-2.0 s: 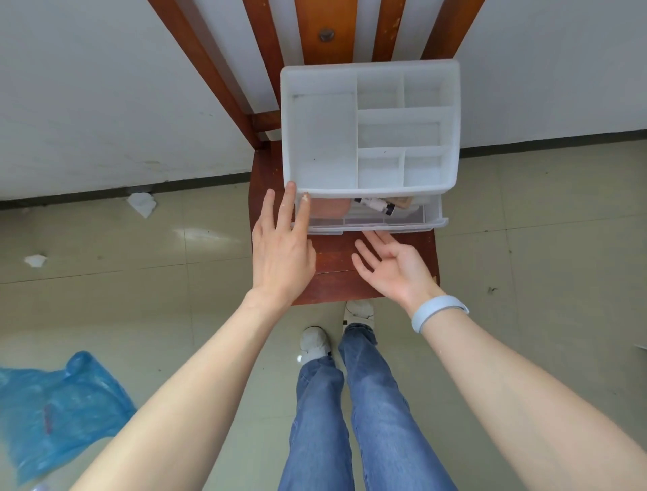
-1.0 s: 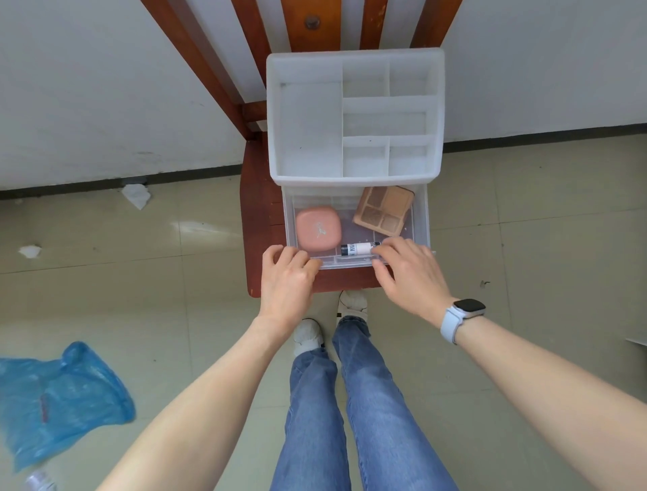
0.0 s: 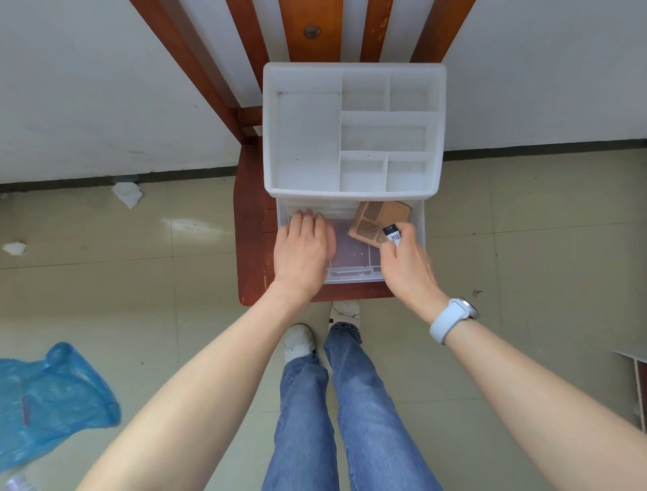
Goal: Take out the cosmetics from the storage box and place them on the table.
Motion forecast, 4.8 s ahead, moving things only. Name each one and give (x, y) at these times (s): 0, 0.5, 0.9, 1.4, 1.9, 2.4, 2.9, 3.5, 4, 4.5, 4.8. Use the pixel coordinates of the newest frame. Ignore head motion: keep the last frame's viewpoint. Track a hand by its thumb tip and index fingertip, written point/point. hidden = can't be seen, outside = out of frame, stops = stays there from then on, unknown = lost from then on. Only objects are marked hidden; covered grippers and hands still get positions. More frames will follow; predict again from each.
clear plastic drawer: (351, 241) (351, 241) (351, 241) (351, 241) (351, 241) (351, 241) (351, 241) (361, 236) (350, 209) (345, 214) (345, 214)
pink cushion compact: (317, 240) (315, 234) (286, 249) (275, 255) (274, 255) (268, 256) (244, 262) (216, 286) (218, 285) hidden hidden
brown four-pan makeup palette: (378, 222) (380, 217) (343, 222) (324, 232) (297, 239) (310, 239) (238, 259) (215, 284) (220, 283) (152, 397) outside
small white tube with black cap: (392, 235) (393, 224) (351, 226) (328, 228) (298, 229) (314, 228) (190, 235) (290, 304) (292, 237) outside hidden
left hand: (317, 247)/(315, 212) (318, 244)/(318, 228) (297, 244)/(276, 227) (281, 248)/(269, 237) (280, 249)/(270, 238) (264, 246)/(265, 239) (276, 255)/(265, 237) (249, 275)/(222, 255) (251, 274)/(225, 255) (209, 338)/(190, 331) outside
right hand: (389, 240)/(392, 222) (385, 243)/(394, 237) (360, 242)/(375, 226) (337, 246)/(369, 237) (322, 244)/(330, 245) (351, 237)/(354, 238) (302, 248)/(304, 250) (341, 279)/(335, 273) (339, 217)/(340, 202) (309, 292)/(302, 298) (173, 473)/(169, 478)

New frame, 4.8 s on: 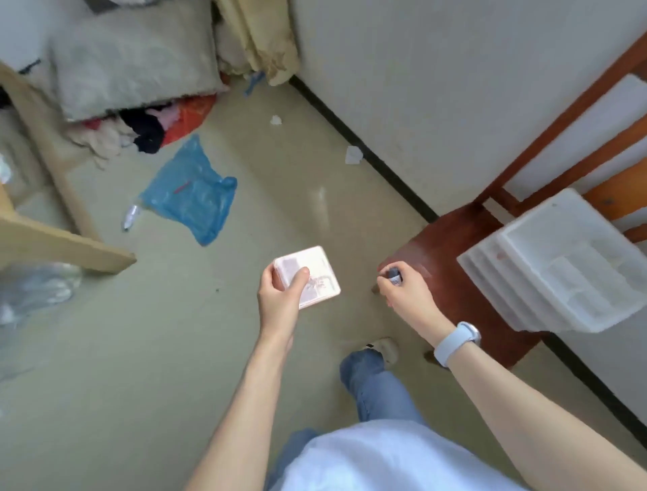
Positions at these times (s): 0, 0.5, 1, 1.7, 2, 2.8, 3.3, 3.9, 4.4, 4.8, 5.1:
brown four-pan makeup palette: (306, 276) outside outside hidden hidden outside outside outside outside stops
small white tube with black cap: (393, 276) outside outside hidden hidden outside outside outside outside outside outside
left hand: (304, 271)/(291, 262) outside outside unknown
right hand: (380, 278)/(377, 278) outside outside unknown

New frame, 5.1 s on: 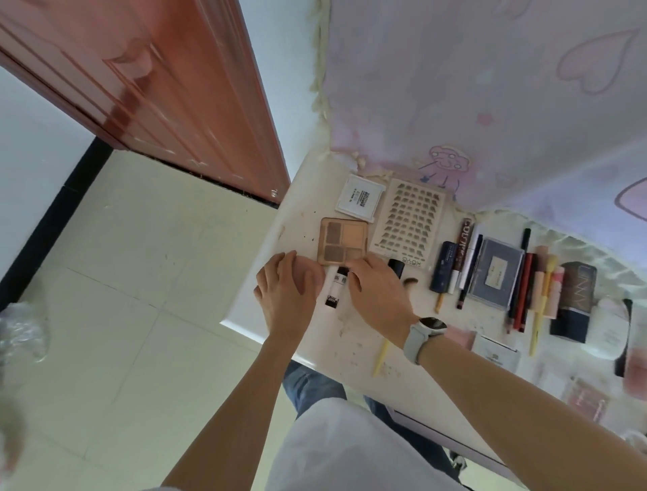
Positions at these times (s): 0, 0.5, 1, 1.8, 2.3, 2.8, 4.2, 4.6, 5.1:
pink cushion compact: (304, 277) (308, 282) (304, 319) outside outside (424, 340) (330, 200) (333, 202) (340, 211)
left hand: (304, 272)/(291, 254) (309, 276)/(283, 253) (282, 273)/(272, 258) outside outside/(429, 470) (382, 271)/(399, 265) (330, 198)/(317, 170) (319, 196)/(303, 167) (328, 219)/(302, 189)
right hand: (351, 268)/(345, 263) (352, 269)/(342, 267) (342, 275)/(329, 263) outside outside (398, 295)/(380, 274) (357, 163)/(360, 155) (346, 205)/(353, 179) (361, 216)/(372, 194)

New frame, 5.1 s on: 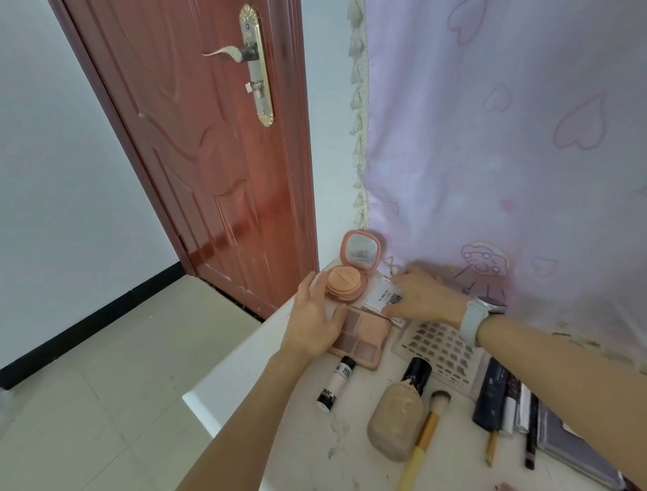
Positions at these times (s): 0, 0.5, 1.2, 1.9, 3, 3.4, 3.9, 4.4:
small white eyeshadow palette: (385, 299) (386, 300) (397, 282) (389, 312) (398, 300) (399, 302) (398, 310) (387, 317)
left hand: (344, 300)/(325, 267) (359, 327)/(352, 301) (361, 336)/(352, 300) (377, 285)/(377, 271) (362, 292)/(369, 285) (364, 295)/(363, 288) (337, 319)/(332, 306) (309, 348)/(305, 321)
right hand: (382, 309)/(397, 293) (381, 316)/(393, 286) (409, 284)/(415, 276) (398, 308)/(381, 291) (428, 248)/(437, 265) (424, 255)/(415, 248) (401, 282)/(392, 280) (348, 367)/(348, 324)

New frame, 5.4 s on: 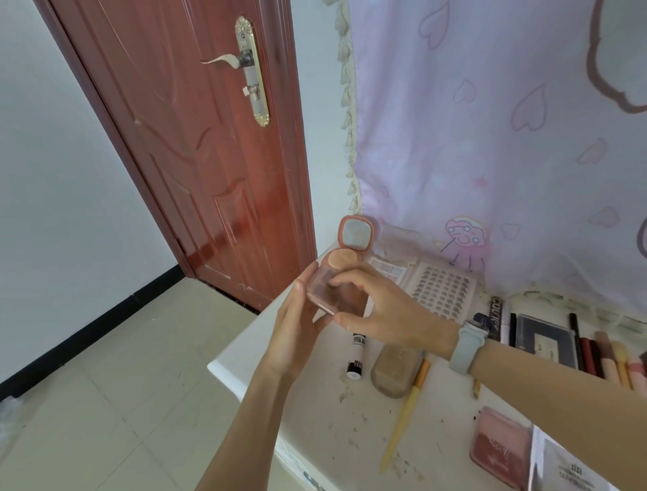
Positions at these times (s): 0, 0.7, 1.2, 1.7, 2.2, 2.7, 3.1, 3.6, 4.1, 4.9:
brown four-pan makeup palette: (338, 290) (328, 294) (305, 301) (307, 317) (302, 312) (309, 299) stops
small white tube with black cap: (356, 355) (356, 355) (356, 355) (356, 355) (356, 355) (356, 355) (356, 355) (371, 352) (349, 343) (322, 332)
beige foundation bottle: (395, 368) (395, 368) (395, 368) (395, 368) (395, 368) (395, 368) (395, 368) (396, 365) (405, 343) (376, 336)
black foundation cap with applicator: (409, 333) (409, 333) (409, 333) (409, 333) (409, 333) (409, 333) (409, 333) (412, 332) (425, 308) (405, 305)
left hand: (304, 274)/(320, 262) (313, 283)/(308, 267) (275, 276)/(316, 290) (285, 289)/(324, 308) (314, 335)/(267, 293) (316, 320)/(274, 281) (318, 314)/(284, 279) (371, 341)/(361, 325) (419, 351)/(396, 310) (389, 342)/(384, 324)
right hand: (332, 315)/(325, 282) (321, 301)/(314, 299) (323, 302)/(309, 299) (328, 270)/(328, 283) (330, 257)/(323, 265) (356, 268)/(351, 275) (383, 306)/(373, 307) (418, 332)/(389, 318) (417, 302)/(413, 304) (402, 292)/(394, 292)

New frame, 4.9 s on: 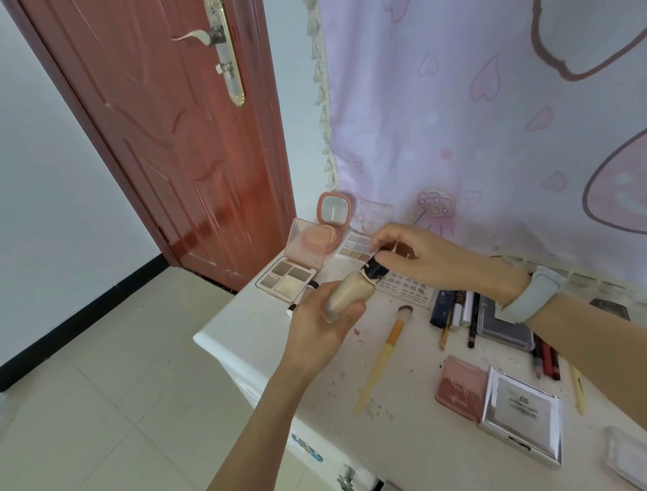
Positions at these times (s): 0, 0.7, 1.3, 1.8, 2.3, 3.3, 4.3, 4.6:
beige foundation bottle: (349, 295) (347, 335) (348, 334) (349, 335) (350, 336) (348, 334) (234, 295) (235, 295)
black foundation cap with applicator: (376, 267) (364, 306) (367, 297) (374, 293) (372, 303) (413, 243) (268, 291) (259, 304)
left hand: (362, 302)/(357, 285) (361, 342)/(348, 318) (362, 341)/(348, 319) (363, 342)/(349, 320) (365, 344)/(351, 323) (362, 342)/(350, 322) (241, 305)/(237, 299) (243, 307)/(238, 297)
right hand: (372, 255)/(365, 256) (357, 297)/(347, 290) (362, 291)/(348, 281) (378, 285)/(355, 283) (380, 292)/(351, 298) (419, 240)/(403, 230) (267, 299)/(273, 288) (260, 313)/(268, 299)

